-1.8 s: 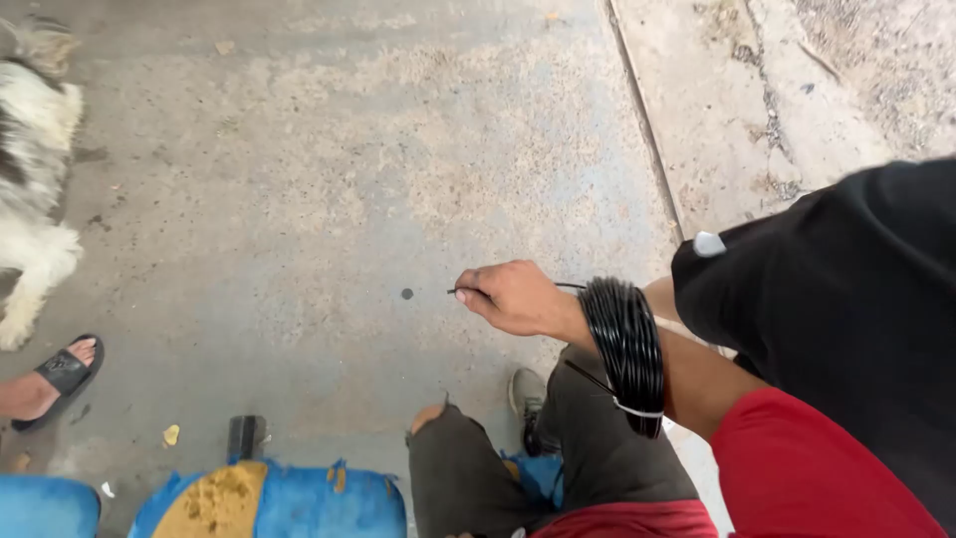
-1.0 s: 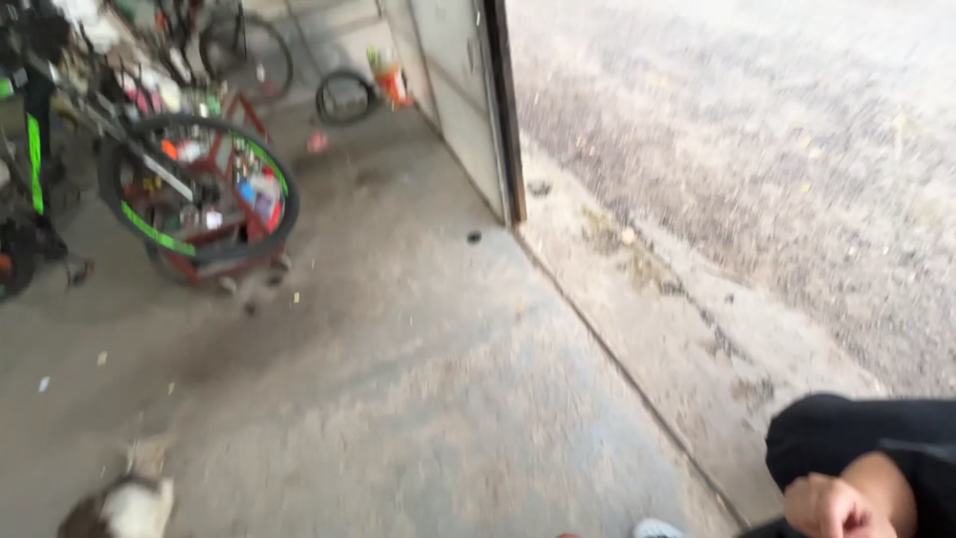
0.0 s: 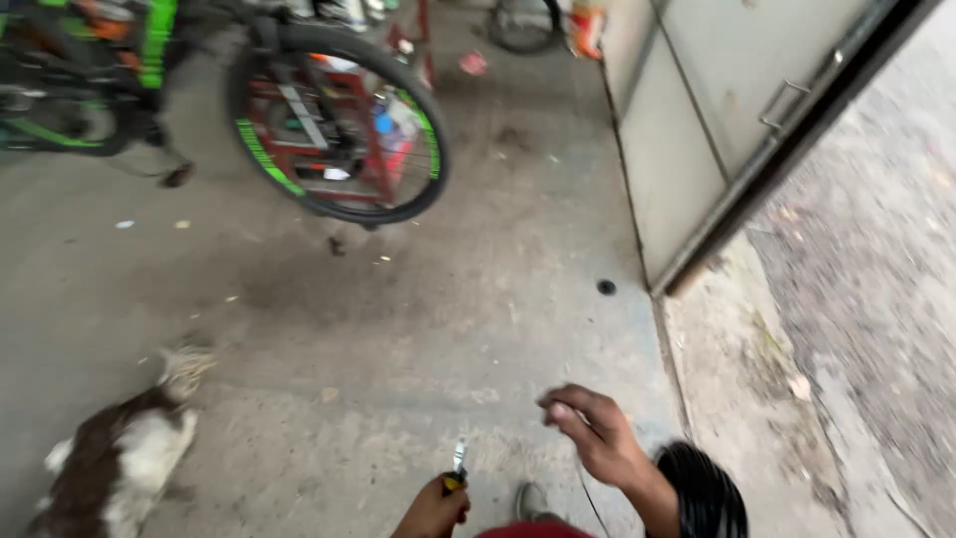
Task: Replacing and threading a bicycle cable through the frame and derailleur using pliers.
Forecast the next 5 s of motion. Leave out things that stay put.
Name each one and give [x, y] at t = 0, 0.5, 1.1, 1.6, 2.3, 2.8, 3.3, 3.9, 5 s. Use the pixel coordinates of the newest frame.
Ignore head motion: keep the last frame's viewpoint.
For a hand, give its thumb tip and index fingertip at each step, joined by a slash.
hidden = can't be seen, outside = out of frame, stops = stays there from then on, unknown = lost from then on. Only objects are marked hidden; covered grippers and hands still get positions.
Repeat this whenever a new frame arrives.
yellow and black cutting pliers: [454, 475] [430, 235] [408, 136] [317, 193] [152, 231] [63, 207] outside outside [223, 353]
coil of black cable housing: [702, 493] [555, 178] [487, 64] [386, 87] [185, 113] [80, 102] outside [3, 136] [258, 243]
left hand: [467, 472]/[466, 471] [438, 244]/[432, 218] [423, 143]/[397, 129] [330, 184]/[312, 189] [184, 208]/[150, 232] [72, 206]/[74, 211] outside outside [234, 342]/[240, 354]
right hand: [554, 405]/[542, 405] [471, 169]/[457, 172] [417, 99]/[412, 107] [321, 135]/[317, 141] [126, 166]/[123, 171] [12, 150]/[17, 156] outside outside [213, 332]/[230, 333]

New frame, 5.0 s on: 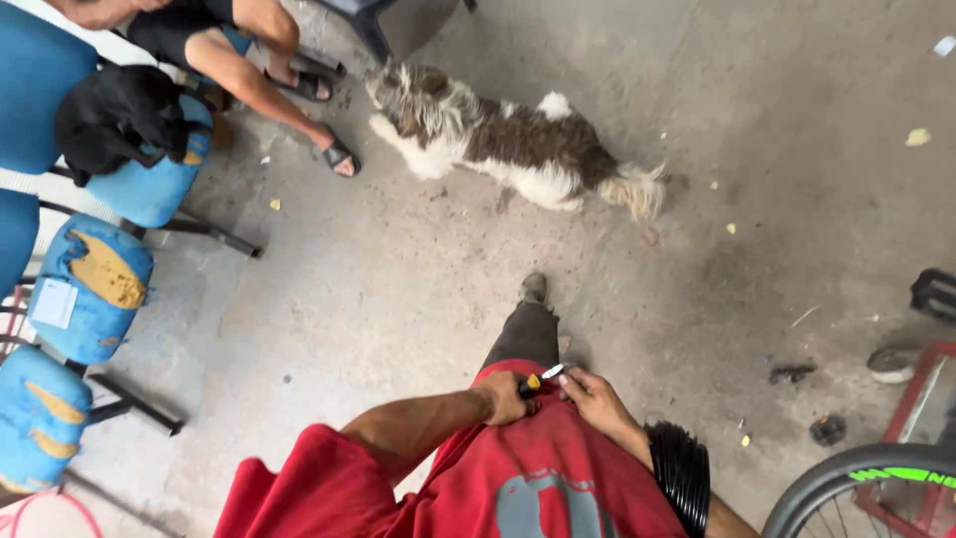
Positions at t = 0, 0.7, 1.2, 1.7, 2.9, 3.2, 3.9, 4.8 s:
yellow and black cutting pliers: [535, 383] [605, 362] [711, 372] [714, 383] [702, 424] [709, 426] [675, 411] [572, 376]
coil of black cable housing: [680, 475] outside outside outside outside outside outside [666, 514]
left hand: [539, 406]/[530, 398] [602, 388]/[600, 366] [742, 436]/[743, 417] [759, 454]/[762, 430] [720, 458]/[726, 417] [694, 444]/[736, 399] [686, 449]/[685, 419] [573, 396]/[566, 380]
right hand: [562, 379]/[560, 393] [702, 405]/[692, 389] [781, 435]/[776, 420] [793, 462]/[778, 434] [762, 468]/[754, 449] [758, 464]/[740, 461] [719, 438]/[704, 437] [585, 387]/[578, 383]

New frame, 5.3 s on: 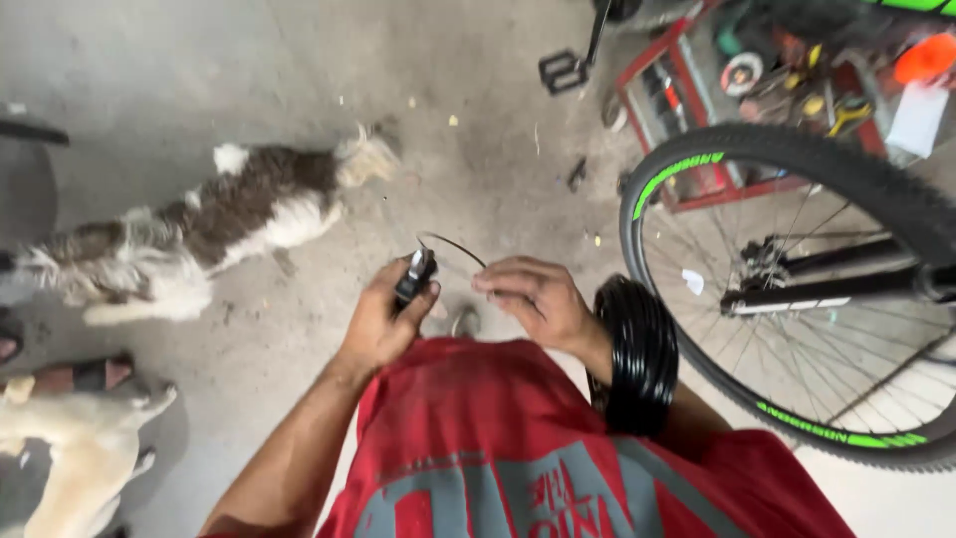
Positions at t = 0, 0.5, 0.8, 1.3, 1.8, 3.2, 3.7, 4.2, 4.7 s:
yellow and black cutting pliers: [414, 276] [413, 256] [386, 231] [352, 207] [328, 187] outside outside outside outside
coil of black cable housing: [636, 356] [612, 356] [571, 350] [516, 342] [459, 338] [706, 255] [707, 39] outside outside
left hand: [435, 287]/[429, 270] [466, 290]/[454, 264] [441, 270]/[432, 247] [400, 253]/[395, 228] [366, 232]/[363, 210] [565, 27]/[545, 14] outside outside outside
right hand: [486, 297]/[474, 285] [465, 273]/[457, 268] [434, 248]/[423, 249] [373, 221]/[361, 220] [334, 198]/[319, 193] [727, 53]/[738, 38] outside outside outside

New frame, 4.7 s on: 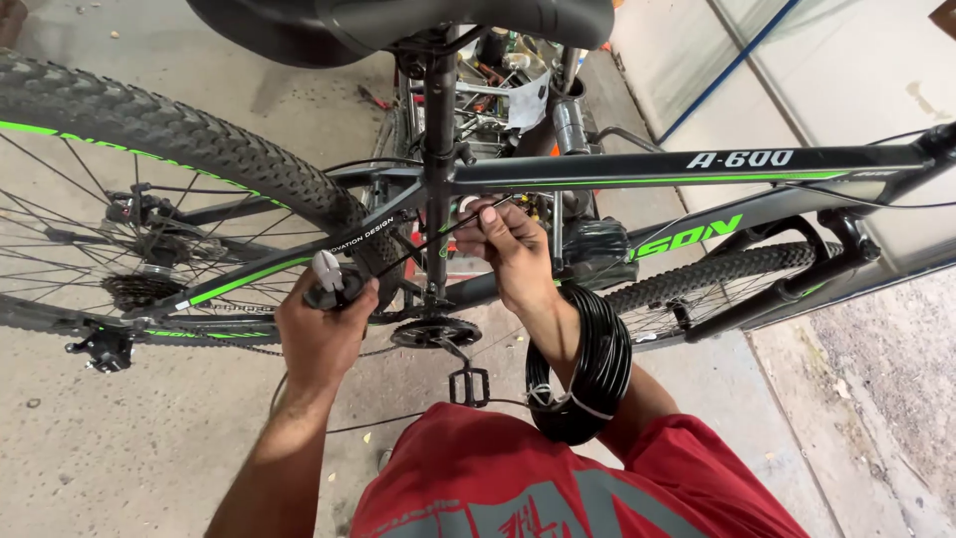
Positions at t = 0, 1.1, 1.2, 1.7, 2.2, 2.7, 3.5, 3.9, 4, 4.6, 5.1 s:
yellow and black cutting pliers: [332, 284] [335, 287] [324, 287] [320, 282] [322, 278] [328, 306] [355, 371] [378, 343] [381, 344] [387, 347] [365, 333]
coil of black cable housing: [583, 365] [577, 342] [578, 341] [580, 337] [579, 344] [589, 363] [551, 332] [578, 357] [589, 357] [589, 358] [570, 346]
left hand: [373, 286]/[351, 283] [374, 270]/[345, 268] [369, 268]/[341, 269] [360, 263]/[338, 272] [361, 264]/[341, 273] [378, 291]/[348, 304] [390, 363]/[377, 364] [414, 352]/[381, 325] [414, 350]/[382, 324] [438, 351]/[418, 343] [409, 330]/[404, 343]
right hand: [486, 210]/[472, 213] [424, 225]/[416, 229] [425, 223]/[415, 227] [430, 218]/[422, 228] [436, 213]/[426, 221] [420, 272]/[415, 277] [362, 323]/[376, 311] [387, 335]/[389, 325] [393, 339]/[395, 329] [399, 351]/[397, 336] [382, 331]/[377, 315]

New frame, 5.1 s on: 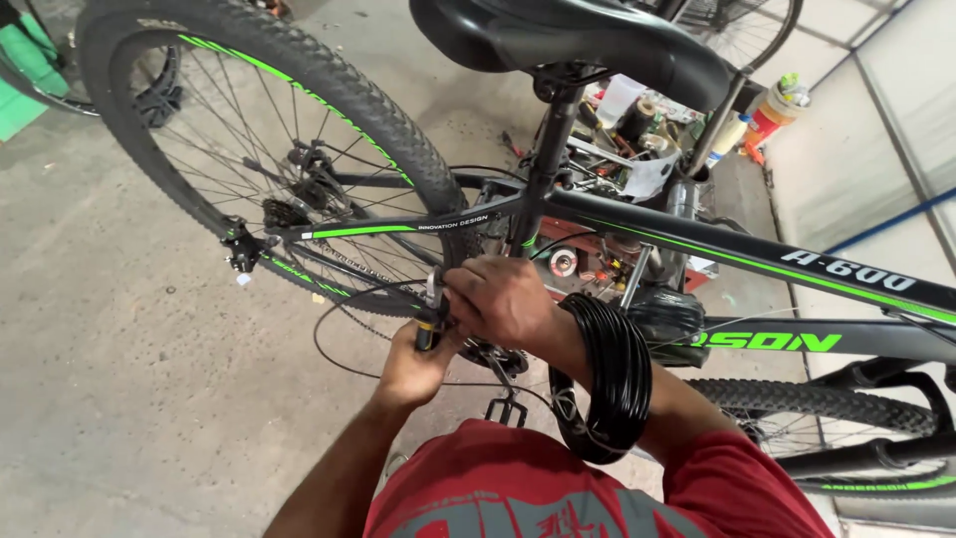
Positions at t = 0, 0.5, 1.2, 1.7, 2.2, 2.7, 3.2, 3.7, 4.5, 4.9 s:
yellow and black cutting pliers: [430, 311] [436, 308] [452, 313] [373, 309] [360, 303] [359, 301] [383, 296] [423, 243] [458, 219] [464, 243]
coil of black cable housing: [605, 378] [599, 368] [602, 387] [592, 363] [594, 358] [584, 354] [588, 357] [616, 397] [602, 411] [625, 425]
short piece of black cable housing: hidden hidden [476, 272] [466, 254] [462, 239] [468, 234] [492, 219] [538, 232] [555, 233] [613, 319]
left hand: [467, 323]/[459, 334] [457, 314]/[452, 322] [466, 327]/[462, 306] [406, 318]/[404, 326] [389, 310]/[388, 318] [387, 311]/[385, 318] [412, 308]/[406, 310] [449, 259]/[441, 253] [481, 245]/[478, 233] [495, 274]/[486, 257]
right hand: [445, 294]/[446, 284] [443, 280]/[444, 269] [474, 277]/[466, 272] [470, 260]/[473, 254] [474, 251]/[476, 246] [478, 239]/[483, 227] [498, 222]/[494, 218] [532, 251]/[531, 228] [561, 229]/[546, 235] [515, 273]/[518, 272]

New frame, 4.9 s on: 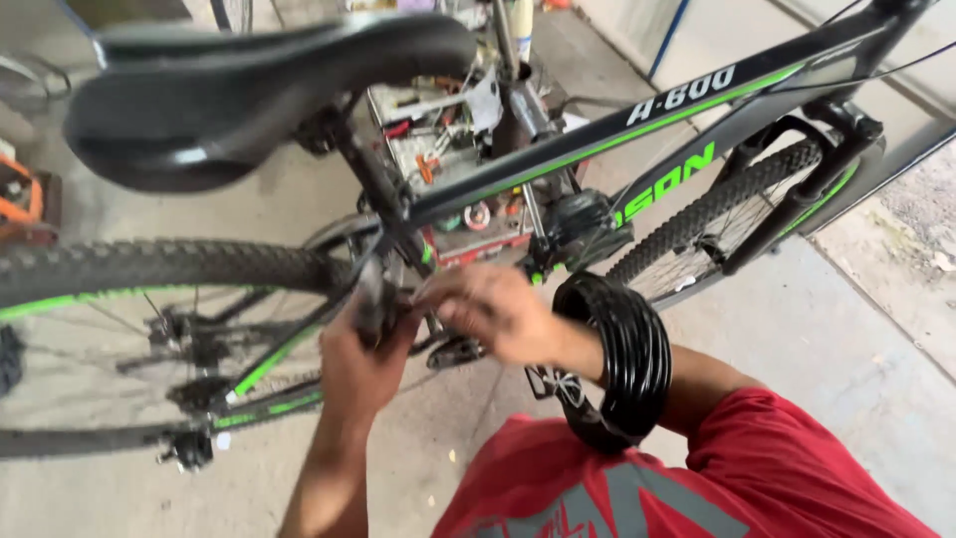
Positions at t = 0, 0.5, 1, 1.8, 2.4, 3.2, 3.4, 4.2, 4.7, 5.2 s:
yellow and black cutting pliers: [372, 303] [606, 340] [773, 366] [916, 370] [846, 375] [912, 382] [901, 379] [906, 395] [906, 391] [905, 375]
coil of black cable housing: [612, 360] [898, 432] outside outside outside outside outside outside outside outside
short piece of black cable housing: [543, 268] [724, 348] [942, 405] outside outside outside outside outside outside outside
left hand: [419, 308]/[401, 299] [643, 368]/[625, 366] [803, 386]/[777, 389] [949, 398]/[919, 392] [862, 400]/[847, 379] [927, 414]/[921, 357] [920, 412]/[907, 352] [879, 415]/[933, 369] [896, 426]/[935, 376] [904, 403]/[929, 348]
right hand: [433, 305]/[435, 301] [728, 352]/[696, 342] [952, 409]/[910, 394] outside outside outside outside/[952, 372] outside outside outside/[950, 384]

